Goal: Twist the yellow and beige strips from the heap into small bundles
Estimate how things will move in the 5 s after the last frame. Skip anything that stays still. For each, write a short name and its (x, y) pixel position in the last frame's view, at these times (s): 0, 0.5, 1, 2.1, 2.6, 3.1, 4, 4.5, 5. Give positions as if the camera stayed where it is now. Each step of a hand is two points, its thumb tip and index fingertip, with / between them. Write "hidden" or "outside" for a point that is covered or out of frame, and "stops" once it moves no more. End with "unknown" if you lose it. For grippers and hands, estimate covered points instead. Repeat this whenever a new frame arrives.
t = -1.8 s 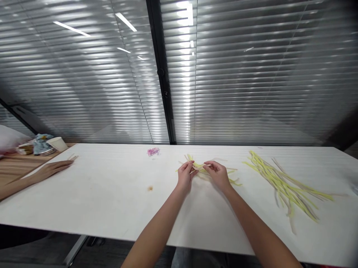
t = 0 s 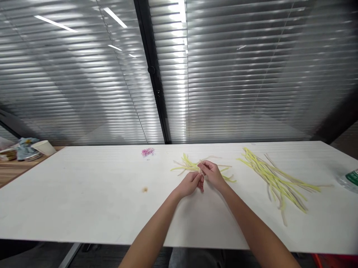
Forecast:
beige pipe cleaner strip: (201, 176) hidden hidden (203, 186) stops
beige pipe cleaner strip: hidden (187, 168) (198, 167) (199, 159) (209, 161) (209, 169) (197, 158) (185, 161) (190, 139)
left hand: (204, 173)/(202, 182) (184, 159)/(186, 166) (186, 162)/(188, 167) (186, 165)/(188, 162) (206, 176)/(208, 180) (207, 176)/(211, 181) (198, 172)/(195, 170) (192, 165)/(192, 164) (200, 150)/(200, 151)
right hand: (199, 164)/(201, 169) (203, 176)/(202, 178) (216, 155)/(213, 156) (211, 159)/(209, 160) (211, 158)/(209, 157) (211, 156)/(210, 156) (198, 174)/(199, 175) (205, 177)/(201, 177) (207, 166)/(209, 167)

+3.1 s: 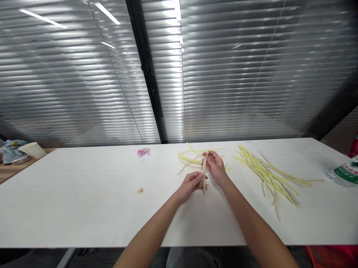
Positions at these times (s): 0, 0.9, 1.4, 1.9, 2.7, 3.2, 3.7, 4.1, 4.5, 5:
beige pipe cleaner strip: (205, 168) (192, 157) (180, 161) (183, 139) (184, 134) (178, 140) (179, 145) (181, 143) (182, 143) (186, 146)
left hand: (203, 175)/(207, 179) (194, 171)/(191, 170) (187, 164)/(187, 164) (194, 150)/(194, 150) (185, 135)/(193, 141) (174, 133)/(182, 141) (163, 127)/(174, 128) (165, 128)/(180, 128) (164, 129)/(177, 124) (176, 132)/(187, 130)
right hand: (206, 155)/(206, 154) (194, 173)/(194, 174) (200, 177)/(196, 176) (202, 165)/(204, 167) (201, 155)/(199, 159) (191, 159)/(185, 153) (198, 154)/(191, 150) (206, 152)/(198, 146) (205, 148)/(199, 146) (204, 149)/(194, 146)

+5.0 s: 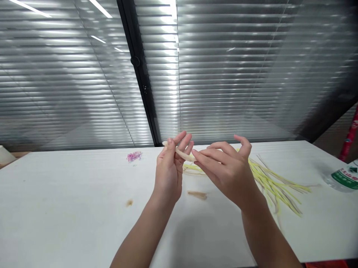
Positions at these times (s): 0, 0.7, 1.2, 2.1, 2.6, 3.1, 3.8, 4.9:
beige pipe cleaner strip: (197, 195) (197, 195) (197, 195) (197, 195) (197, 195) (197, 195) (197, 195) (184, 203)
beige pipe cleaner strip: (183, 155) (200, 151) (209, 145) (198, 142) (192, 139) (190, 139) (195, 143) (186, 202)
left hand: (171, 139)/(184, 135) (186, 143)/(194, 139) (208, 167)/(214, 154) (203, 153)/(202, 151) (200, 152)/(197, 142) (197, 148)/(195, 147) (192, 149)/(194, 150) (169, 203)/(175, 203)
right hand: (204, 159)/(193, 155) (210, 152)/(202, 143) (210, 147)/(210, 140) (202, 152)/(199, 143) (205, 155)/(195, 146) (201, 154)/(194, 147) (209, 157)/(211, 135) (205, 159)/(206, 155)

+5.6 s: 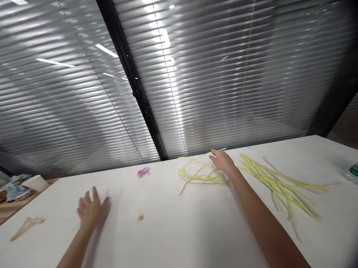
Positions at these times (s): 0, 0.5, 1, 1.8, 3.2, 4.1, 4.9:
yellow pipe cleaner strip: (199, 156) (198, 149) (203, 144) (191, 142) (185, 151) (181, 151) (187, 154)
left hand: (108, 195)/(93, 188) (178, 168)/(172, 162) (185, 166)/(187, 168) (174, 153)/(172, 141) (188, 152)/(187, 149) (184, 150)/(181, 148) (179, 148)/(180, 146)
right hand: (211, 156)/(211, 152) (210, 148)/(208, 140) (214, 142)/(212, 134) (211, 144)/(209, 138) (194, 157)/(188, 154) (195, 159)/(192, 156) (193, 168)/(194, 152)

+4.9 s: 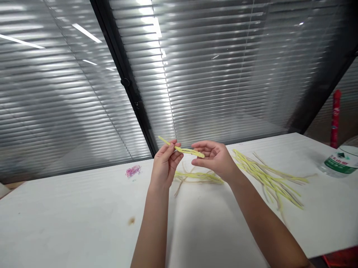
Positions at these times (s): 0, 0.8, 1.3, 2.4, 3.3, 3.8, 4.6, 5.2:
yellow pipe cleaner strip: (185, 150) (196, 149) (187, 145) (181, 148) (170, 144) (172, 145) (173, 150) (170, 149)
yellow pipe cleaner strip: hidden hidden hidden hidden (191, 175) (192, 169) (188, 145) (184, 147)
left hand: (176, 144)/(176, 142) (190, 147)/(190, 145) (189, 147)/(193, 144) (182, 145)/(187, 145) (174, 144)/(177, 142) (176, 145)/(178, 144) (183, 147)/(182, 151) (180, 146)/(180, 149)
right hand: (193, 165)/(192, 147) (201, 145)/(197, 140) (193, 151)/(187, 143) (188, 155)/(185, 153) (196, 177)/(193, 175) (195, 170)/(194, 170) (198, 151)/(193, 149) (196, 152)/(191, 149)

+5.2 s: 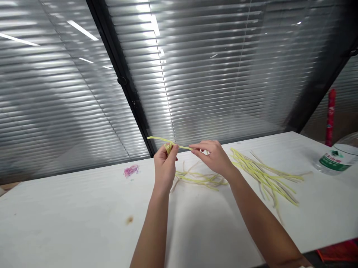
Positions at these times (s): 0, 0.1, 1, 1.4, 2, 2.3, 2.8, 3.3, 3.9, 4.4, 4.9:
yellow pipe cleaner strip: (168, 148) (168, 148) (172, 151) (170, 150) (165, 148) (167, 149) (164, 149) (163, 150) (151, 161) stops
yellow pipe cleaner strip: (182, 147) (182, 147) (184, 146) (187, 133) (180, 148) (180, 147) (169, 143) (168, 144) (158, 153) stops
left hand: (178, 145)/(178, 149) (178, 145)/(178, 150) (186, 149)/(184, 149) (183, 144)/(185, 144) (176, 142)/(177, 137) (178, 143)/(179, 137) (175, 142)/(177, 144) (175, 143)/(177, 145) (166, 154)/(173, 158) stops
right hand: (194, 151)/(189, 149) (193, 150)/(189, 148) (195, 146)/(193, 144) (195, 146)/(195, 145) (187, 152)/(186, 153) (187, 152)/(183, 149) (185, 156)/(182, 149) (185, 155)/(180, 153) (193, 183)/(189, 160) (197, 184)/(192, 165) (198, 181)/(192, 168)

